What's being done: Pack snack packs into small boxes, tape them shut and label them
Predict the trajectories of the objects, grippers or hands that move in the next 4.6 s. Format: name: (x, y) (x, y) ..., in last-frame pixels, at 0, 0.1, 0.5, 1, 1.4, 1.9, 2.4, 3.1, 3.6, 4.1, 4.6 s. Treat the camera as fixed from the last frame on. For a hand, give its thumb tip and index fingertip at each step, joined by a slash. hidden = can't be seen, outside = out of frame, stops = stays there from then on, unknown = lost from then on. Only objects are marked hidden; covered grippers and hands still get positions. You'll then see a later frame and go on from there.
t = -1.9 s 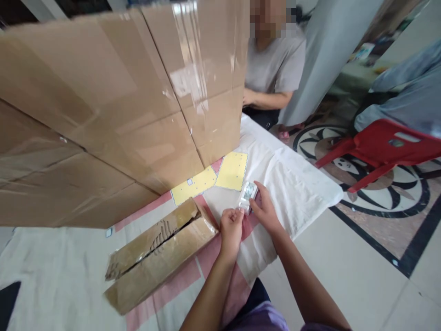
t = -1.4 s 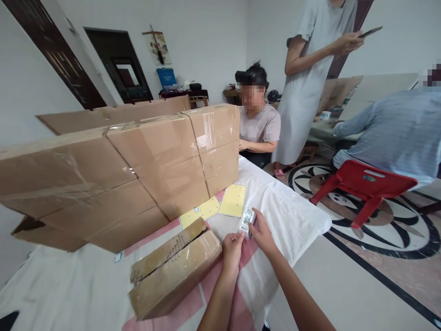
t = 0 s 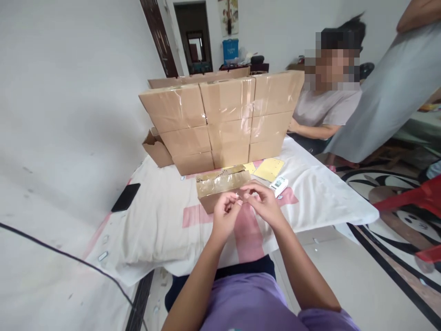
small taped cardboard box with worn flaps: (222, 187) (222, 187) (223, 186) (224, 186) (225, 185) (225, 186) (226, 185) (227, 184) (227, 183) stops
small blue-edged white label: (183, 177) (183, 177) (183, 177) (183, 177) (183, 177) (183, 177) (183, 177) (183, 177) (181, 177) (182, 174) (229, 168)
strip of clear tape: (240, 198) (240, 199) (233, 174) (223, 174) (233, 176) (232, 176) (234, 175) hidden hidden hidden hidden
left hand: (241, 200)/(238, 200) (240, 202)/(237, 202) (226, 197)/(219, 185) (221, 198)/(219, 182) (221, 197)/(219, 182) (221, 198)/(219, 182) (222, 197)/(219, 183) (208, 191)/(206, 184) (183, 177)/(181, 177) (183, 174)/(178, 172) (222, 172)/(225, 167)
right hand: (243, 193)/(241, 191) (238, 195)/(237, 193) (233, 175)/(235, 180) (221, 173)/(222, 175) (232, 176)/(234, 175) (233, 177)/(233, 176) (234, 176)/(234, 168) (238, 165)/(240, 165) unknown

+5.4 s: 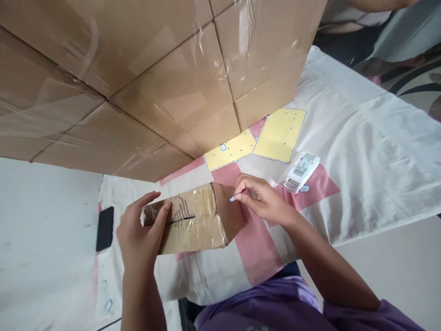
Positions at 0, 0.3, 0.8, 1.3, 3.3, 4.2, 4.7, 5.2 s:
small taped cardboard box with worn flaps: (193, 219) (192, 221) (192, 226) (191, 225) (174, 225) (167, 231) (424, 123) (373, 89)
small blue-edged white label: (233, 199) (232, 208) (222, 226) hidden hidden hidden hidden hidden
left hand: (165, 204)/(159, 195) (164, 203)/(160, 196) (155, 204)/(159, 199) (157, 205)/(160, 199) (209, 245)/(197, 241) unknown
right hand: (233, 195)/(237, 201) (230, 204)/(231, 208) (222, 223)/(224, 224) (222, 219)/(224, 220) (203, 242)/(192, 214) (201, 256)/(193, 214) (409, 210)/(422, 194) (390, 160)/outside

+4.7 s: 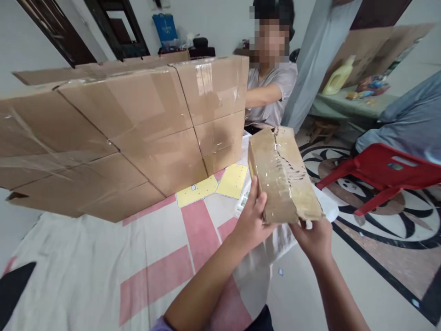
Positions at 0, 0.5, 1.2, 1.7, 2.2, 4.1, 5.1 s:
small taped cardboard box with worn flaps: (284, 177) (273, 159) (264, 148) stops
small brown cardboard box: hidden hidden (19, 209) (36, 189) (55, 184) hidden (184, 218)
blue and white snack pack: hidden hidden hidden (72, 182) (77, 186) (154, 284) (131, 222)
left hand: (284, 216)/(274, 189) (278, 179)/(274, 162) (151, 224)/(152, 225) (48, 206)/(47, 202) (56, 200)/(59, 193) unknown
right hand: (284, 217)/(288, 209) (284, 195)/(302, 182) (274, 199)/(274, 210) (63, 227)/(73, 202) (78, 197)/(101, 181) (149, 295)/(139, 281) (166, 226)/(173, 225)

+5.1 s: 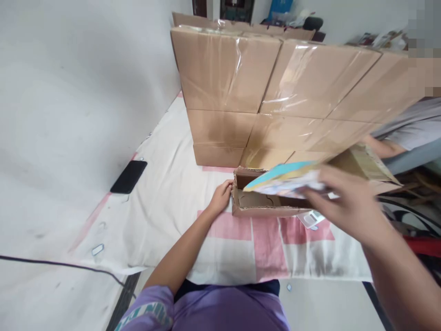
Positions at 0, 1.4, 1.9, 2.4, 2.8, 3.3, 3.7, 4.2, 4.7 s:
small brown cardboard box: (269, 195) (274, 197) (276, 195) (268, 182) stops
blue and white snack pack: (286, 180) (278, 186) hidden hidden hidden hidden hidden hidden hidden
left hand: (234, 187)/(238, 182) (240, 194)/(233, 170) (262, 205)/(273, 191) (260, 192)/(264, 181) (313, 224)/(308, 217) (313, 216)/(311, 214) (316, 218)/(315, 215) (329, 216)/(315, 217) (321, 224)/(307, 227)
right hand: (305, 198)/(305, 200) (303, 198)/(308, 178) (327, 209)/(323, 199) (330, 214)/(330, 211) (323, 213)/(328, 209) (324, 213)/(328, 209) (324, 212)/(327, 210) (330, 212)/(322, 205) (326, 210)/(314, 207)

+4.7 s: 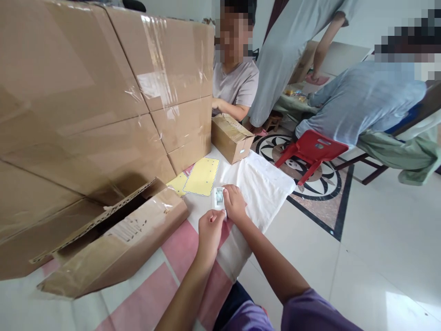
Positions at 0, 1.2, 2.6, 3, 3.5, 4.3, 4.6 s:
small brown cardboard box: (116, 242) (116, 242) (132, 232) (133, 228) (131, 231) (130, 230) (122, 234)
small white tape dispenser: (219, 200) (218, 201) hidden (214, 211) stops
strip of clear tape: (221, 212) (219, 220) (141, 233) (131, 211) (129, 209) (137, 203) (141, 203)
left hand: (224, 209)/(218, 221) (222, 221)/(221, 230) (88, 248)/(85, 219) (135, 239)/(125, 221) (139, 239)/(127, 221) (138, 240)/(127, 221) (149, 237)/(142, 215)
right hand: (225, 189)/(219, 190) (224, 188)/(219, 190) (148, 244)/(150, 232) (127, 211)/(133, 196) (121, 214)/(122, 204) (136, 208)/(135, 200) (143, 206)/(138, 201)

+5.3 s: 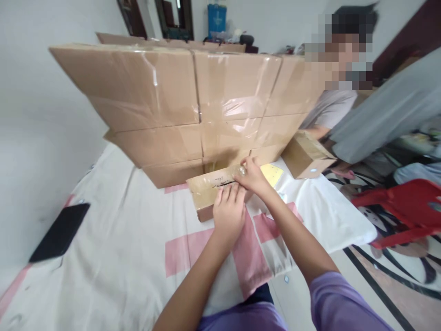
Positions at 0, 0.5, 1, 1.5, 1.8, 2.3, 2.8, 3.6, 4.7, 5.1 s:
small brown cardboard box: (218, 190) (216, 191) (226, 202) (226, 221) (226, 217) (224, 214) (217, 210) (221, 183) (220, 179) (220, 179)
small blue-edged white label: hidden hidden (232, 175) (232, 175) (235, 175) (241, 175) (249, 175) (248, 187) stops
left hand: (242, 201)/(244, 187) (243, 201)/(246, 190) (237, 222)/(247, 215) (240, 251)/(247, 247) (236, 250)/(244, 245) (232, 245)/(240, 243) (224, 239)/(231, 236) (216, 199)/(214, 174) (213, 197)/(212, 173) (214, 195)/(212, 173)
right hand: (233, 177)/(238, 165) (232, 175)/(238, 164) (301, 185)/(301, 186) (240, 182)/(235, 180) (234, 181)/(229, 181) (235, 180)/(234, 182) (249, 170)/(249, 174) (253, 183)/(250, 182) (249, 187)/(246, 187) (247, 189)/(244, 188)

